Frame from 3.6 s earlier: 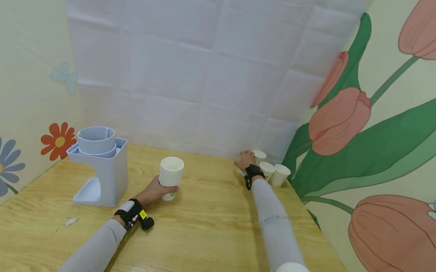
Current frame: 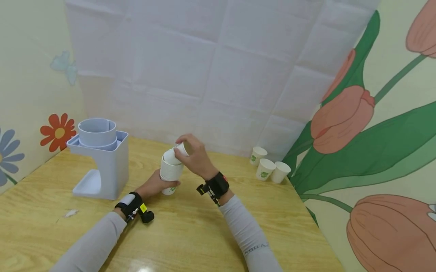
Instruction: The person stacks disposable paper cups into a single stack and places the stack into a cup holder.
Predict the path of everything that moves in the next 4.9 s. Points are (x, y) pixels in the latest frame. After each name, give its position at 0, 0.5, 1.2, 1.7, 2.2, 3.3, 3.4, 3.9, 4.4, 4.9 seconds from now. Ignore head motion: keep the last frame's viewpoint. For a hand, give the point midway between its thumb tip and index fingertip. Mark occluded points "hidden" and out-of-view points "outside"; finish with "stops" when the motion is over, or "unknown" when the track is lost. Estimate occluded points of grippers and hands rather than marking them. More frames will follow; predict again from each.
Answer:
white paper cup with green logo: (265, 169) (265, 169) (265, 169) (265, 169) (265, 169) hidden hidden hidden (263, 172) (253, 170)
right hand: (184, 145) (175, 148) (173, 154) (208, 137) (254, 142) (264, 159) (264, 159) (265, 160) (265, 163) (259, 163)

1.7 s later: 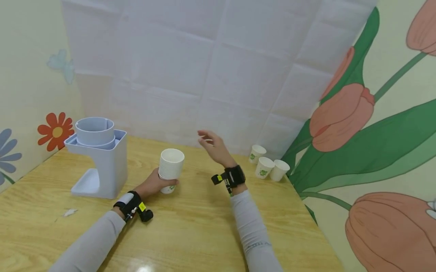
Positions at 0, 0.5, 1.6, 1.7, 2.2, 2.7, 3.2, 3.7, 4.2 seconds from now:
white paper cup with green logo: (264, 168) (264, 168) hidden hidden hidden (262, 170) (252, 169) (241, 166) (230, 151)
right hand: (207, 135) (253, 141) (263, 158) (263, 158) (264, 159) (264, 162) (258, 162) (247, 154) (238, 137)

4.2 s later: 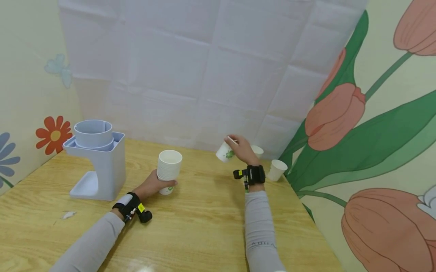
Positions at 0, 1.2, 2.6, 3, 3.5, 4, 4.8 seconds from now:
white paper cup with green logo: (226, 150) (175, 149) (167, 158) (169, 157) hidden hidden hidden
right hand: (235, 138) (189, 137) (169, 153) (172, 151) (202, 136) (246, 139) (274, 158)

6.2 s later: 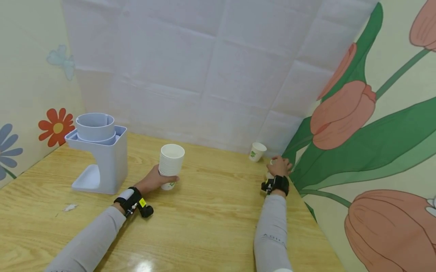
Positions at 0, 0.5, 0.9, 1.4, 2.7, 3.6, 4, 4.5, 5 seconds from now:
white paper cup with green logo: (272, 168) (271, 169) (269, 169) (260, 154) (204, 132) (176, 146) (173, 151) stops
right hand: (280, 162) (279, 165) (276, 163) (270, 144) (218, 121) (183, 139) (178, 143) (172, 150) (173, 150)

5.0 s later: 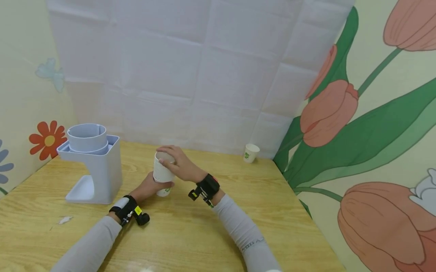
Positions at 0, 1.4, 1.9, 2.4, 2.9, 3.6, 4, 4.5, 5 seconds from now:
white paper cup with green logo: (251, 153) (251, 153) (246, 151) (245, 152) (242, 157) (233, 160) (227, 162) (222, 163) (213, 163)
right hand: (167, 155) (243, 141) (255, 147) (255, 148) (252, 148) (245, 153) (239, 155) (232, 157) (224, 155)

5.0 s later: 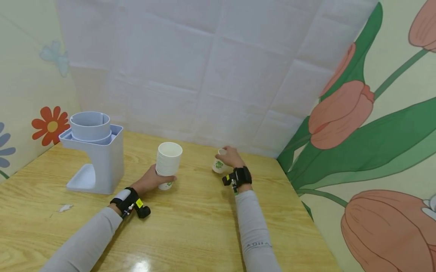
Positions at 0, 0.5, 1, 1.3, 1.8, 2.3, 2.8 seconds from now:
white paper cup with green logo: (220, 162) (209, 147) (196, 134) (183, 139) (175, 144) (168, 147) hidden
right hand: (228, 152) (221, 137) (213, 123) (199, 126) (182, 135) (174, 141) (177, 144)

